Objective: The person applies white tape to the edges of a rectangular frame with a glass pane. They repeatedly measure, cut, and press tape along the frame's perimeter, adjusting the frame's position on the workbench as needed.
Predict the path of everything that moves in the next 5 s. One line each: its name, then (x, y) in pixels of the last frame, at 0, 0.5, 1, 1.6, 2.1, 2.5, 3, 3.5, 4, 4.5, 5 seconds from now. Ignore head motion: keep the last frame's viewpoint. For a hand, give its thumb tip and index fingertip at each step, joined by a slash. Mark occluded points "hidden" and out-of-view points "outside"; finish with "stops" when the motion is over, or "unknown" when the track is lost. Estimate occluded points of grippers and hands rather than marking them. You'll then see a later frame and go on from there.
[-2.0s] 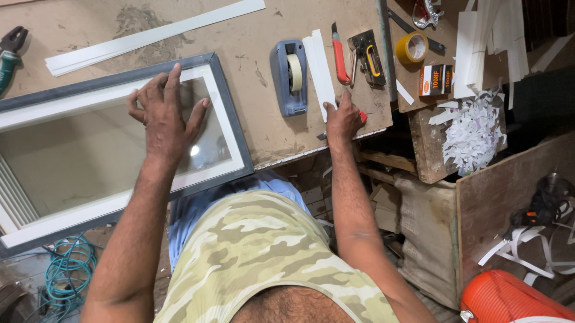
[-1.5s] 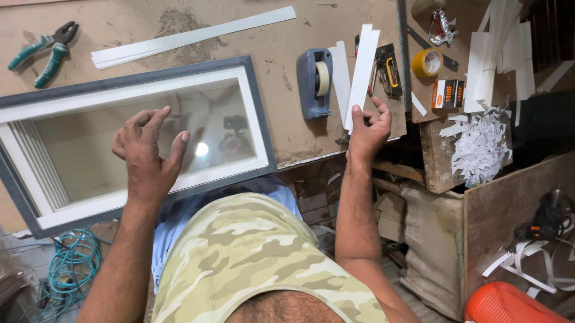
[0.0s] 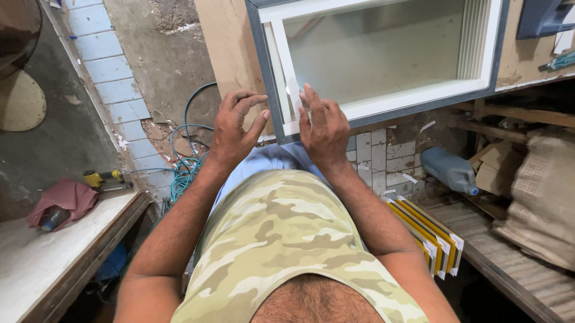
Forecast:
short white strip: (287, 69) (275, 71) (276, 75) (279, 75) (283, 75) (289, 80) stops
small piece of clear tape: hidden hidden hidden hidden hidden hidden hidden hidden outside outside (523, 71)
left hand: (267, 115)/(264, 99) (273, 116)/(272, 97) (286, 121)/(286, 97) (285, 121)/(285, 101) (287, 120)/(287, 100) (287, 118)/(288, 98) (318, 149)/(282, 94) (319, 152)/(296, 117) (320, 165)/(279, 151) (382, 165)/(362, 162) (519, 79)/(509, 55)
right hand: (300, 112)/(306, 85) (295, 115)/(288, 89) (334, 137)/(333, 134) (298, 134)/(312, 122) (295, 133)/(312, 120) (302, 144)/(324, 125) (566, 49)/(568, 52) outside outside outside (518, 86)/(524, 58)

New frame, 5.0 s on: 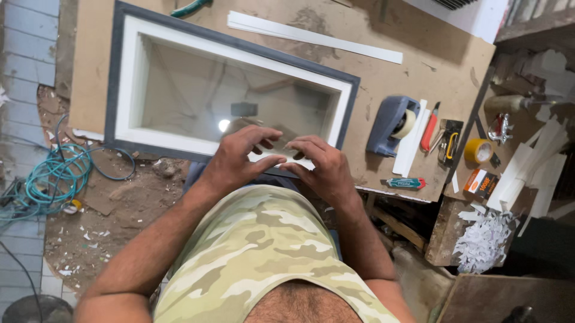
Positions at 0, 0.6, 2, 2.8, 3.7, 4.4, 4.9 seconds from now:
grey frame with glass pane: hidden hidden hidden hidden hidden outside (370, 70)
small piece of clear tape: (287, 153) (159, 77) (117, 34) hidden hidden hidden hidden
left hand: (278, 158)/(277, 135) (147, 80)/(156, 79) (170, 87)/(133, 47) (176, 83)/(140, 45) (179, 96)/(137, 47) (210, 45)/(196, 17) (252, 5)/outside
right hand: (285, 166)/(292, 144) (155, 83)/(160, 64) (114, 32)/(123, 0) (124, 46)/(140, 12) outside (317, 71)/(303, 80) (398, 169)/(395, 167)

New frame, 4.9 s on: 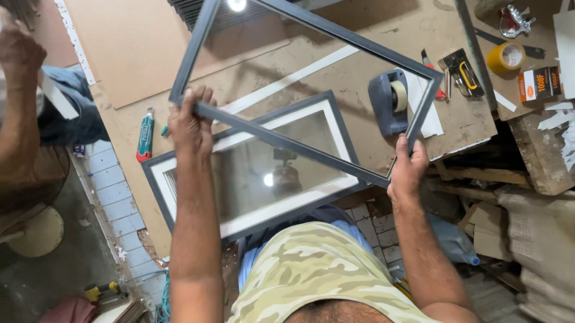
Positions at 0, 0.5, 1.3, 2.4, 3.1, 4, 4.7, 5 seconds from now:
grey frame with glass pane: (305, 76) (252, 169) stops
long white strip: (292, 78) (292, 78) (292, 78) (300, 75) (294, 201) (251, 207) (250, 214) (250, 214)
left hand: (187, 95)/(189, 91) (174, 240)/(164, 235) (189, 253)/(170, 250) (253, 97)/(249, 92) (283, 204)/(278, 198) (204, 246)/(183, 236) (183, 253)/(167, 244) (182, 253)/(166, 244)
right hand: (400, 138)/(398, 138) (346, 155)/(352, 140) (349, 204)/(364, 191) (406, 208)/(417, 205) (317, 195)/(314, 186) (335, 208)/(336, 184) (339, 204)/(347, 178) (337, 202)/(339, 181)

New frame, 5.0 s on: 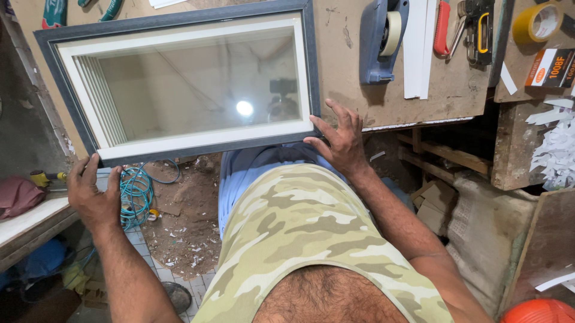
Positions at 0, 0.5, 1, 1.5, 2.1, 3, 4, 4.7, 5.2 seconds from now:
long white strip: (207, 139) (211, 143) (208, 80) (211, 127) (209, 133) (228, 144) stops
left hand: (121, 171)/(98, 159) (127, 170)/(102, 152) (126, 164)/(108, 156) (210, 130)/(188, 103) (143, 167)/(113, 154) (100, 160)/(105, 155) (73, 164)/(86, 160) (84, 168)/(97, 162) (83, 161)/(97, 158)
right hand: (305, 142)/(312, 119) (313, 129)/(317, 127) (316, 127)/(314, 122) (314, 122)/(311, 115) (309, 146)/(316, 124) (362, 23)/(380, 14) outside outside outside

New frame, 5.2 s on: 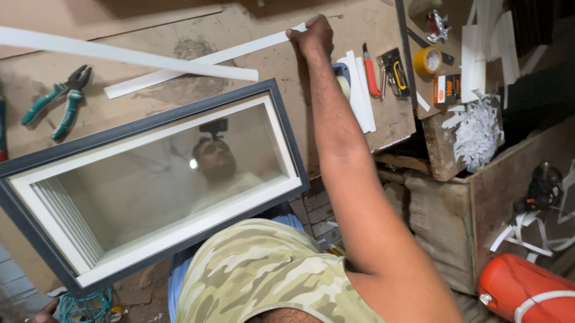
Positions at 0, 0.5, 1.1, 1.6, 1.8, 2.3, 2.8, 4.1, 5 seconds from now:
long white strip: (208, 61) (202, 38) (172, 144) (163, 146) (162, 145) (161, 144) (160, 140) (180, 164) (193, 198)
left hand: (39, 314)/(54, 302) (91, 226)/(87, 225) (77, 195)/(49, 176) (18, 200)/outside (13, 198)/(1, 215) (19, 199)/(4, 205) (18, 200)/(9, 207) (47, 217)/(26, 222) (87, 271)/(71, 275)
right hand: (289, 33)/(309, 29) (302, 48)/(307, 47) (271, 104)/(280, 96) (264, 105)/(286, 92) (267, 103)/(288, 93) (264, 106)/(290, 95) (268, 102)/(288, 92) (279, 132)/(298, 123) (284, 160)/(301, 147)

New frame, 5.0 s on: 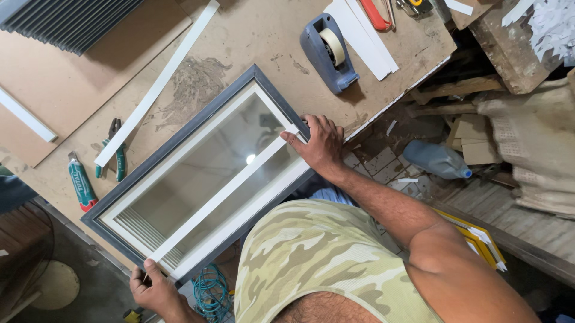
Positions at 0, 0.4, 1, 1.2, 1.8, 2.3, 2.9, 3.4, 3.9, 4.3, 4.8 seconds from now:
long white strip: (225, 193) (224, 195) (194, 202) (180, 137) (86, 85) (121, 74) stops
long white strip: (159, 84) (159, 84) (159, 84) (159, 84) (159, 84) (147, 112) (149, 180) (165, 153) (164, 150) (163, 152) (157, 148)
left hand: (148, 262)/(141, 265) (149, 261)/(143, 266) (118, 262)/(112, 261) (93, 276)/(96, 269) (85, 277)/(84, 275) (76, 281)/(68, 283) (58, 242)/(46, 244) (79, 213)/(54, 217) (92, 221)/(73, 219) (90, 223)/(73, 221) (74, 221)/(38, 228)
right hand: (283, 139)/(305, 122) (281, 142)/(305, 117) (270, 165)/(274, 156) (244, 131)/(241, 124) (97, 122)/(90, 109) (91, 164)/(83, 158) (147, 165)/(142, 157) (220, 118)/(233, 96) (230, 121)/(235, 89) (229, 123)/(238, 88) (260, 99)/(274, 76)

